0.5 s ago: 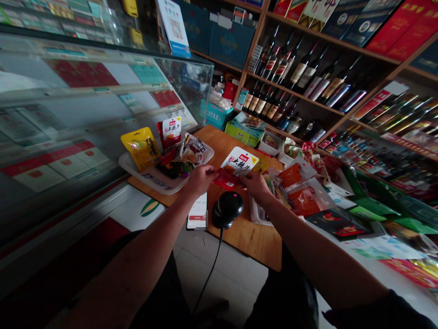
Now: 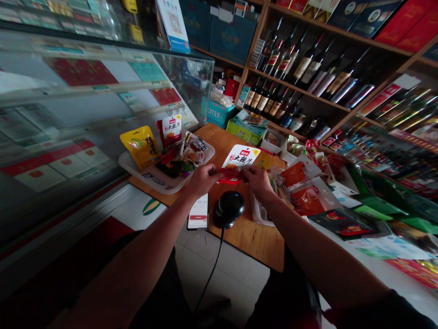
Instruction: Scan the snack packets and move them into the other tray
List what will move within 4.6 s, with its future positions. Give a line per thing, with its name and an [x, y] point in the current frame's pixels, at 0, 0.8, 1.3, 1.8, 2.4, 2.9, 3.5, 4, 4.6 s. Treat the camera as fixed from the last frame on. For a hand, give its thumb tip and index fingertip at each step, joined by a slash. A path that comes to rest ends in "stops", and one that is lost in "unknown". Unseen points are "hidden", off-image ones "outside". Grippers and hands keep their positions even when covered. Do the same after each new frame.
white and red snack pouch: [238, 164] [246, 155] [274, 163] [312, 192] [311, 197] [315, 195] stops
left hand: [223, 174]/[220, 176] [233, 171]/[233, 170] [236, 171]/[236, 170] [231, 166]/[229, 167] [227, 165]/[226, 168] [212, 159]/[210, 161] [141, 143]/[126, 137] [134, 145]/[124, 140] [119, 133]/[123, 137]
right hand: [243, 170]/[241, 175] [232, 161]/[230, 167] [270, 170]/[267, 177] [312, 202]/[313, 207] [298, 209]/[303, 216] [280, 175]/[280, 177] [182, 144]/[182, 147] [149, 133]/[144, 127] [146, 131]/[147, 129]

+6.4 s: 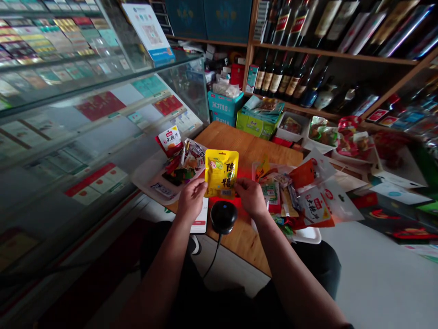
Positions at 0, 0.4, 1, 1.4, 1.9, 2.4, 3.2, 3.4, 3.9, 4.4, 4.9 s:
yellow snack pouch: [221, 174] [223, 170] [225, 168] [224, 175] [226, 177] [223, 177] [262, 154] [265, 171] [267, 170] [265, 176] [261, 181]
left hand: [208, 185]/[208, 182] [210, 178]/[209, 175] [210, 178]/[208, 174] [210, 186]/[210, 184] [211, 186]/[211, 186] [210, 188]/[209, 188] [257, 176]/[259, 166] [262, 182]/[266, 171] [262, 181]/[275, 170] [261, 185]/[272, 174] [256, 186]/[260, 172]
right hand: [234, 185]/[232, 186] [237, 180]/[235, 182] [238, 182]/[236, 183] [236, 189]/[233, 188] [237, 191]/[232, 189] [235, 191]/[230, 190] [265, 163]/[260, 158] [269, 164]/[263, 166] [275, 159]/[273, 165] [269, 167]/[270, 166] [264, 165]/[268, 166]

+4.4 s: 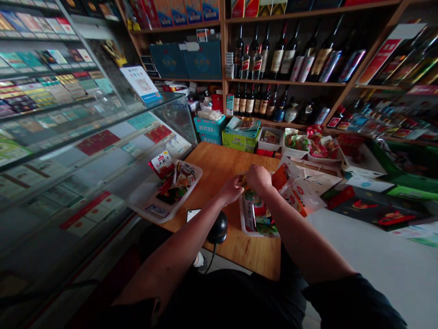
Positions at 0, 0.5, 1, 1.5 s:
left hand: [242, 190]/[250, 179] [238, 191]/[240, 179] [177, 188]/[173, 181] [155, 179]/[158, 179]
right hand: [247, 174]/[249, 173] [242, 172]/[246, 173] [214, 192]/[217, 190] [201, 203]/[201, 201]

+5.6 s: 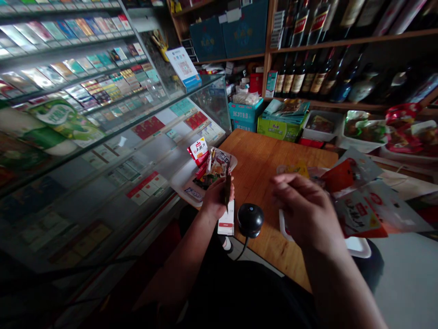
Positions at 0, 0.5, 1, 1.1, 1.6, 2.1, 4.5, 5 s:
dark brown snack pouch: [227, 189] [230, 188] [238, 182] [244, 178] [253, 177] [252, 183] [341, 174] [335, 179]
left hand: [229, 181]/[231, 179] [228, 183]/[237, 186] [226, 175]/[238, 180] [227, 176]/[236, 180] [238, 185]/[237, 183] [239, 189]/[238, 188] [349, 191]/[343, 182] [345, 189]/[348, 188]
right hand: [278, 188]/[273, 184] [242, 195]/[240, 190] [253, 187]/[256, 191] [257, 184]/[261, 189] [262, 189]/[261, 195] [261, 194]/[258, 197] [346, 164]/[349, 171] [346, 181]/[346, 178]

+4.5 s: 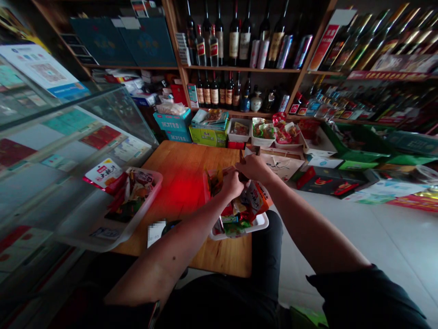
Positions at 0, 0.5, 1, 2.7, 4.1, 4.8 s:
small green snack packet: [130, 207] [130, 207] [130, 207] hidden [173, 198] [177, 203]
left hand: [248, 182]/[244, 176] [245, 181]/[247, 180] [238, 186]/[240, 174] unknown
right hand: [237, 163]/[243, 167] [244, 175]/[245, 173] [244, 172]/[247, 171] [151, 209]/[154, 210] [175, 201]/[175, 206] [183, 207]/[180, 209]

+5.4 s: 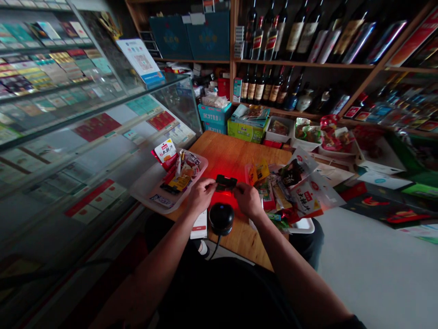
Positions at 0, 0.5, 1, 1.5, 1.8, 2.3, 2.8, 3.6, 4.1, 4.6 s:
small green snack packet: [226, 183] [261, 185] [276, 193] [266, 194] [264, 190] hidden hidden hidden hidden hidden
small white and blue snack packet: [161, 200] [161, 200] [161, 200] [161, 200] [161, 200] [161, 200] [161, 200] hidden hidden [159, 188]
left hand: [217, 184]/[218, 184] [249, 186]/[252, 184] [270, 193]/[273, 186] [260, 200]/[261, 195] [253, 200]/[254, 196] [214, 195]/[216, 193] [160, 195]/[159, 193] [159, 196]/[157, 198] [156, 191]/[158, 191] unknown
right hand: [236, 189]/[233, 193] [268, 189]/[270, 196] [282, 200]/[280, 197] [270, 204]/[269, 207] [268, 203]/[268, 207] [240, 192]/[240, 196] [176, 197]/[176, 197] [163, 207]/[167, 204] [159, 207]/[165, 203] [164, 193]/[168, 194]

